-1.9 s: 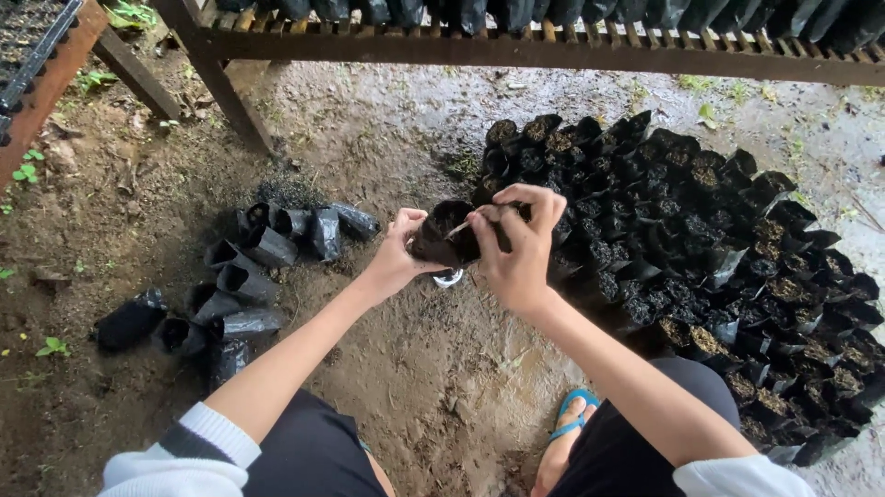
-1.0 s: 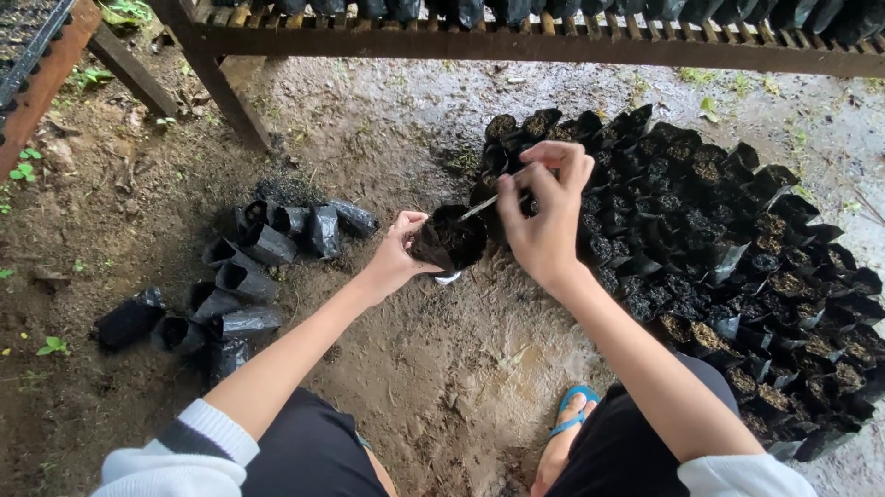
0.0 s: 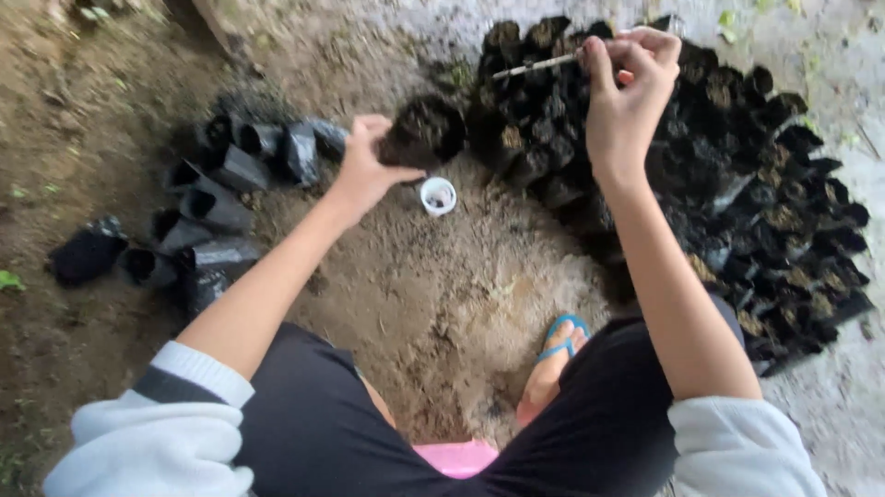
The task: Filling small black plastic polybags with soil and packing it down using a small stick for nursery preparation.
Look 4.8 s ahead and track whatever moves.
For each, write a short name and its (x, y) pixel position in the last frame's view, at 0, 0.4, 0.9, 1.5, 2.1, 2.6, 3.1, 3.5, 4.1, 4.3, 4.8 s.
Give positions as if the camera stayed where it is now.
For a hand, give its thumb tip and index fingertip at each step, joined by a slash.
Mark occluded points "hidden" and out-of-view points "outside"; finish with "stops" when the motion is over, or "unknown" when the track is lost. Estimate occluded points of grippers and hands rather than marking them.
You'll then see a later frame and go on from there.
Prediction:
soil-filled black polybag: (422, 135) (423, 133) (413, 128) (411, 121) (417, 129) (428, 131) (428, 136) (425, 129) (421, 125) (426, 128) (442, 163)
small wooden stick: (539, 65) (494, 220) hidden hidden hidden hidden hidden hidden hidden (447, 165) hidden
left hand: (426, 172)/(389, 125) (425, 166)/(405, 134) (417, 162)/(391, 126) (416, 160)/(398, 128) (418, 167)/(393, 127) (430, 167)/(409, 133) (428, 171)/(403, 130) (426, 168)/(398, 125) (427, 174)/(412, 137) (428, 178)/(414, 140) (438, 203)/(427, 168)
right hand: (593, 38)/(589, 64) (485, 202)/(499, 202) (448, 251)/(457, 248) (437, 253)/(442, 248) (449, 257)/(456, 254) (443, 250)/(449, 243) (430, 255)/(431, 251) (432, 249)/(432, 251) (421, 235)/(436, 213) (463, 162)/(471, 169) (444, 132)/(453, 127)

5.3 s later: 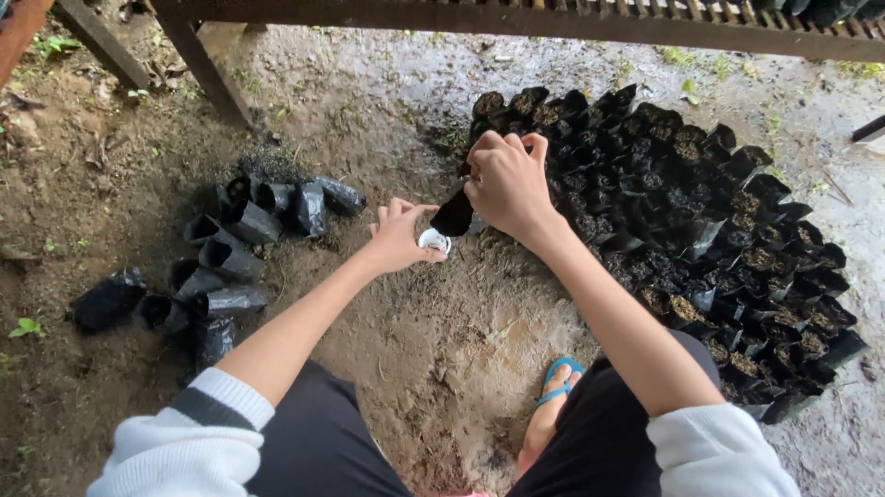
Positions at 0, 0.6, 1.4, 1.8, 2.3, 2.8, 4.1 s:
soil-filled black polybag: (463, 207) (456, 208) (567, 211) (694, 318) (802, 369) (760, 408) (784, 413)
left hand: (449, 262)/(438, 210) (453, 245)/(427, 216) (445, 274)/(440, 247) (587, 277)/(585, 259) (664, 309)/(660, 294) (685, 329)/(684, 323) (515, 267)/(511, 262)
right hand: (473, 186)/(480, 187) (461, 185)/(465, 190) (561, 191)/(558, 197) (702, 275)/(696, 278) (829, 386)/(820, 384) (793, 423)/(790, 432) (583, 235)/(594, 234)

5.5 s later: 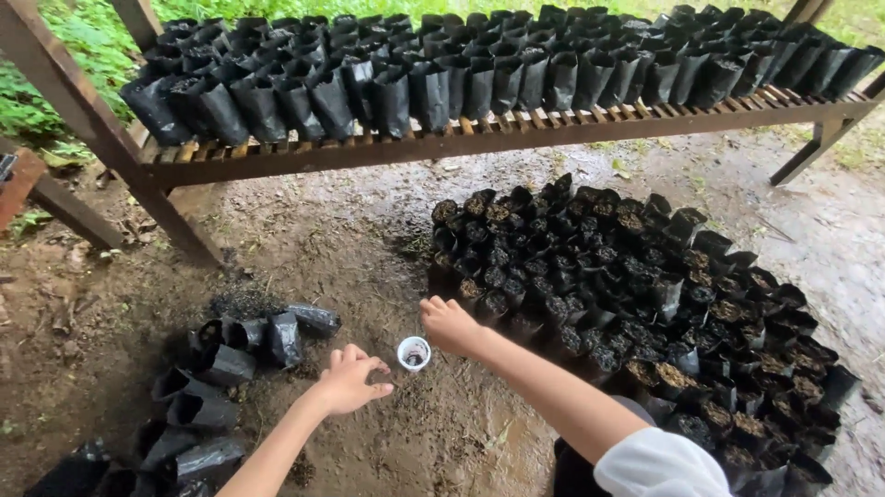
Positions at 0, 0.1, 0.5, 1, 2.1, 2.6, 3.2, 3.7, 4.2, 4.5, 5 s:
left hand: (394, 386)/(388, 371) (393, 383)/(386, 366) (380, 387)/(375, 374) (389, 384)/(385, 372) (384, 378)/(377, 367) (381, 379)/(374, 365) (266, 349)/(261, 336) (139, 458)/(126, 454) (84, 492)/(74, 483) (123, 479)/(109, 474) (189, 401)/(179, 393)
right hand: (434, 328)/(428, 323) (420, 352)/(418, 329) (434, 347)/(429, 334) (434, 352)/(426, 342) (428, 341)/(422, 336) (428, 343)/(420, 335) (422, 358)/(415, 352) (319, 401)/(310, 383) (240, 416)/(243, 395) (234, 414)/(224, 393) (285, 369)/(279, 353)

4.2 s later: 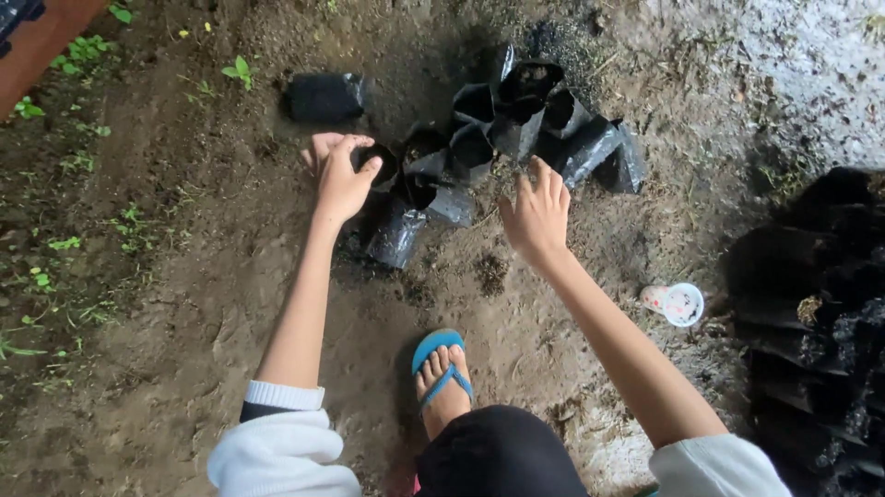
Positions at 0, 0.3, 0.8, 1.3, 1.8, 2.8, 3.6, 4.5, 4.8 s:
soil-filled grey-black polybag: (563, 113) (563, 113) (563, 113) (563, 113) (578, 121) (733, 229) (855, 472) (812, 475) (774, 458)
left hand: (378, 160)/(371, 137) (393, 163)/(385, 145) (485, 144)/(487, 127) (547, 151)/(550, 136) (562, 138)/(562, 133) (743, 204)/(730, 207) (826, 429)/(854, 435) (836, 441)/(775, 396) (763, 390)/(731, 358)
right hand: (502, 199)/(516, 179) (497, 190)/(505, 160) (560, 187)/(570, 165) (608, 163)/(625, 129) (601, 173)/(604, 168) (687, 257)/(698, 227) outside (842, 486)/(870, 491) (817, 482)/(846, 486)

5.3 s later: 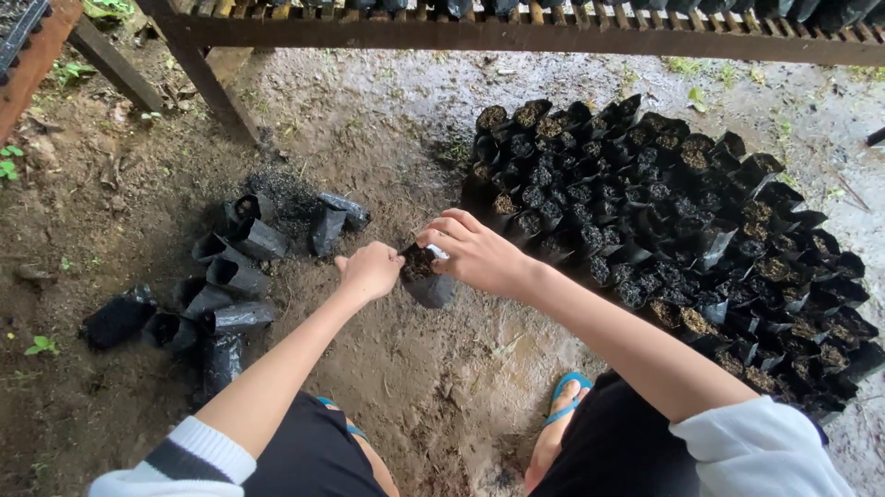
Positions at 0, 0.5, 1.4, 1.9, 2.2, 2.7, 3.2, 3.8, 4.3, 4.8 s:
soil-filled grey-black polybag: (426, 276) (415, 269) (389, 254) (387, 249) (389, 249) (400, 253) (422, 253) (417, 254) (411, 248) (408, 248)
left hand: (404, 261)/(403, 264) (394, 254)/(392, 260) (366, 249)/(369, 262) (364, 240)/(368, 250) (366, 239)/(368, 248) (375, 249)/(378, 251) (395, 242)/(397, 253) (387, 242)/(392, 252) (387, 234)/(390, 249) (382, 235)/(386, 246)
right hand: (432, 272)/(438, 263) (432, 266)/(435, 263) (436, 323)/(443, 309) (448, 313)/(447, 306) (444, 257)/(442, 248) (450, 232)/(459, 222) (431, 246)/(442, 243) (437, 246)/(445, 247) (430, 236)/(439, 237) (431, 244)/(442, 242)

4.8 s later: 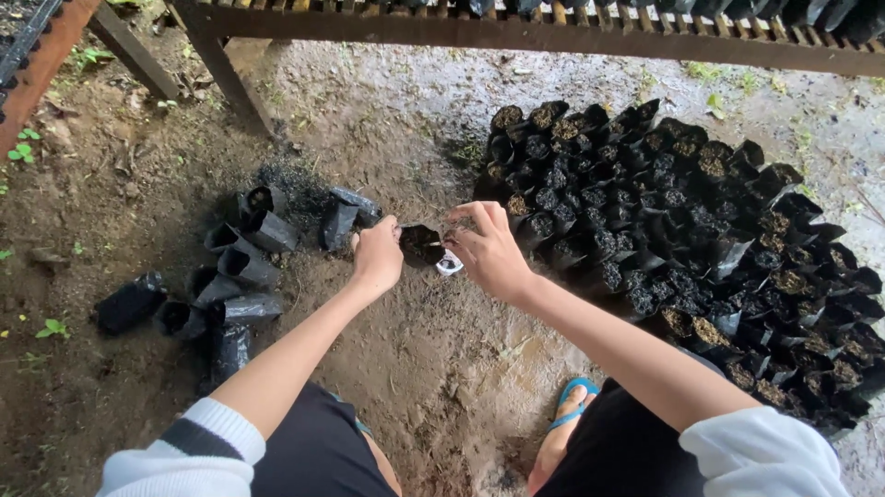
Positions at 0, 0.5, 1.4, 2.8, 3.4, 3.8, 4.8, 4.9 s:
small wooden stick: (437, 244) (432, 240) (445, 233) (446, 236) (461, 227) (454, 250) (426, 225) (424, 223)
soil-filled grey-black polybag: (420, 247) (436, 261) (438, 256) (426, 250) (437, 252) (436, 266) (432, 253) (434, 252)
left hand: (395, 233)/(398, 245) (415, 246)/(415, 254) (416, 240)/(417, 253) (399, 235)/(399, 246) (412, 236)/(411, 246) (420, 248)/(418, 257) (403, 231)/(399, 251) (402, 232)/(396, 253)
right hand: (445, 245)/(457, 243) (442, 250)/(454, 249) (445, 243)/(456, 250) (456, 238)/(465, 247) (469, 226)/(478, 225) (444, 255)/(454, 259) (440, 289)/(465, 225) (448, 290)/(468, 233)

